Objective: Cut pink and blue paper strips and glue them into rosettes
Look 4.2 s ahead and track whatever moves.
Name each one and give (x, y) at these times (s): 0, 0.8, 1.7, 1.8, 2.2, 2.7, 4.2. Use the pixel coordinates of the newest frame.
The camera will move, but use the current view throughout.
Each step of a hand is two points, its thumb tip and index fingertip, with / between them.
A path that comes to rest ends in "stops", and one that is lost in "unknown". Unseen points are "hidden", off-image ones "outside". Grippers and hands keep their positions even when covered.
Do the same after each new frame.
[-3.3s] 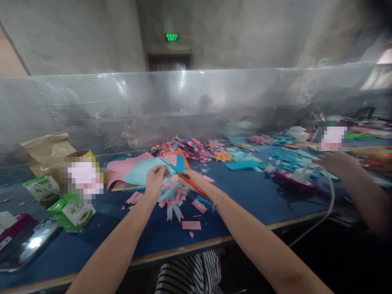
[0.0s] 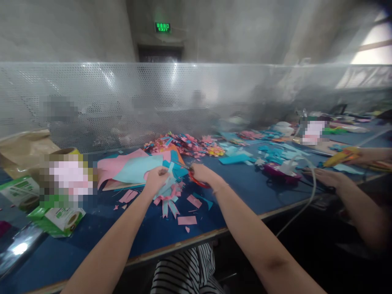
red and yellow scissors: (192, 174) (200, 165) (194, 166) (198, 166) (196, 164) hidden (185, 167)
light blue paper strip: (170, 167) (167, 167) (167, 169) (167, 168) (169, 169) (174, 175) hidden
left hand: (171, 175)/(170, 172) (165, 173)/(164, 173) (165, 174)/(166, 174) (166, 174)/(167, 174) (170, 174)/(174, 174) (176, 175)/(175, 179) (175, 184)/(173, 183)
right hand: (193, 176)/(191, 172) (198, 169)/(201, 164) (196, 169)/(195, 167) (196, 166)/(195, 164) (186, 163)/(191, 158) unknown

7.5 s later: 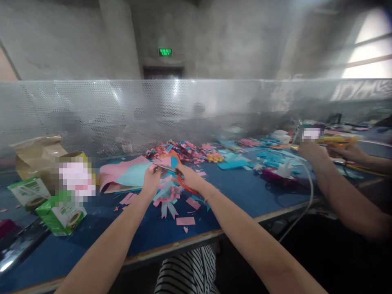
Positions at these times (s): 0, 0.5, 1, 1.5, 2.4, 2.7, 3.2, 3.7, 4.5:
red and yellow scissors: (178, 172) (179, 172) (179, 173) (179, 172) (183, 174) (183, 175) (182, 175) (184, 176) (184, 178)
left hand: (164, 166)/(165, 166) (163, 166)/(165, 165) (164, 165)/(165, 165) (158, 163)/(159, 165) (162, 166)/(164, 168) (162, 167)/(165, 168) (162, 166)/(163, 168) (155, 161)/(154, 169) (160, 166)/(159, 169)
right hand: (172, 180)/(174, 175) (173, 178)/(176, 175) (172, 178)/(177, 175) (173, 181)/(177, 176) (177, 183)/(180, 177) (177, 183)/(180, 177) (177, 183)/(181, 179) stops

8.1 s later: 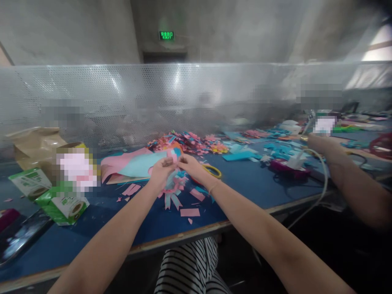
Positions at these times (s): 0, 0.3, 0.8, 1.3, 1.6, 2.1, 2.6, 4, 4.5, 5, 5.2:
red and yellow scissors: (204, 171) (204, 171) (204, 171) (204, 171) (204, 171) (204, 171) (199, 173) hidden (194, 155) (179, 163) (178, 165)
pink paper strip: (171, 156) (171, 156) (171, 155) (170, 155) (171, 155) (173, 156) (167, 156) (157, 152) stops
left hand: (179, 165)/(174, 160) (179, 167)/(176, 161) (179, 167)/(174, 163) (170, 170)/(174, 167) (179, 164)/(178, 162) (175, 160)/(175, 162) (170, 159)/(169, 161) (162, 155)/(161, 157) (163, 154)/(161, 158) stops
right hand: (177, 163)/(179, 164) (177, 161)/(179, 162) (179, 160)/(181, 161) (185, 155)/(191, 155) (180, 156)/(184, 158) (175, 163)/(177, 165) (190, 171)/(195, 168) unknown

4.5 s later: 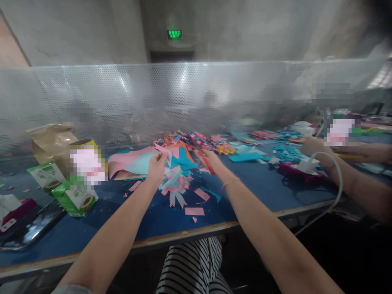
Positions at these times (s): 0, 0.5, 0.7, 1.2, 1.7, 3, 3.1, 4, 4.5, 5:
red and yellow scissors: (200, 154) (185, 162) (184, 163) (186, 163) (186, 164) (185, 163) stops
pink paper strip: (163, 150) (164, 150) (165, 150) (167, 151) (167, 152) (170, 152) stops
left hand: (169, 153)/(167, 157) (169, 153)/(168, 157) (171, 154)/(170, 157) (172, 155)/(171, 157) (172, 153)/(170, 157) (175, 156)/(174, 160) (175, 156)/(174, 160) (171, 153)/(171, 159) (175, 155)/(173, 161) (175, 155)/(174, 160)
right hand: (193, 153)/(193, 155) (180, 170)/(181, 165) (179, 171)/(184, 169) stops

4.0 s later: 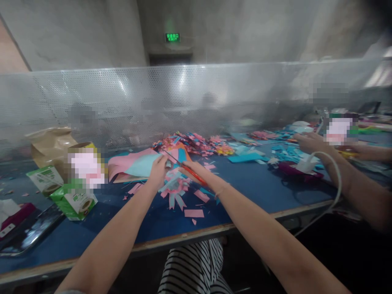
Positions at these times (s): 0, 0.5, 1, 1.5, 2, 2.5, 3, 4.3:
pink paper strip: (168, 156) (169, 155) (170, 155) (171, 157) (171, 159) (175, 162) stops
left hand: (170, 155)/(170, 161) (174, 157)/(172, 163) (174, 157)/(173, 162) (176, 159)/(175, 164) (173, 158)/(173, 163) (176, 162)/(177, 166) (181, 163)/(180, 164) (180, 162)/(176, 168)
right hand: (179, 169)/(185, 173) (179, 169)/(182, 173) (178, 169)/(186, 173) (181, 168)/(184, 172) (179, 166)/(182, 164) (183, 166)/(185, 162) (185, 166)/(186, 165) unknown

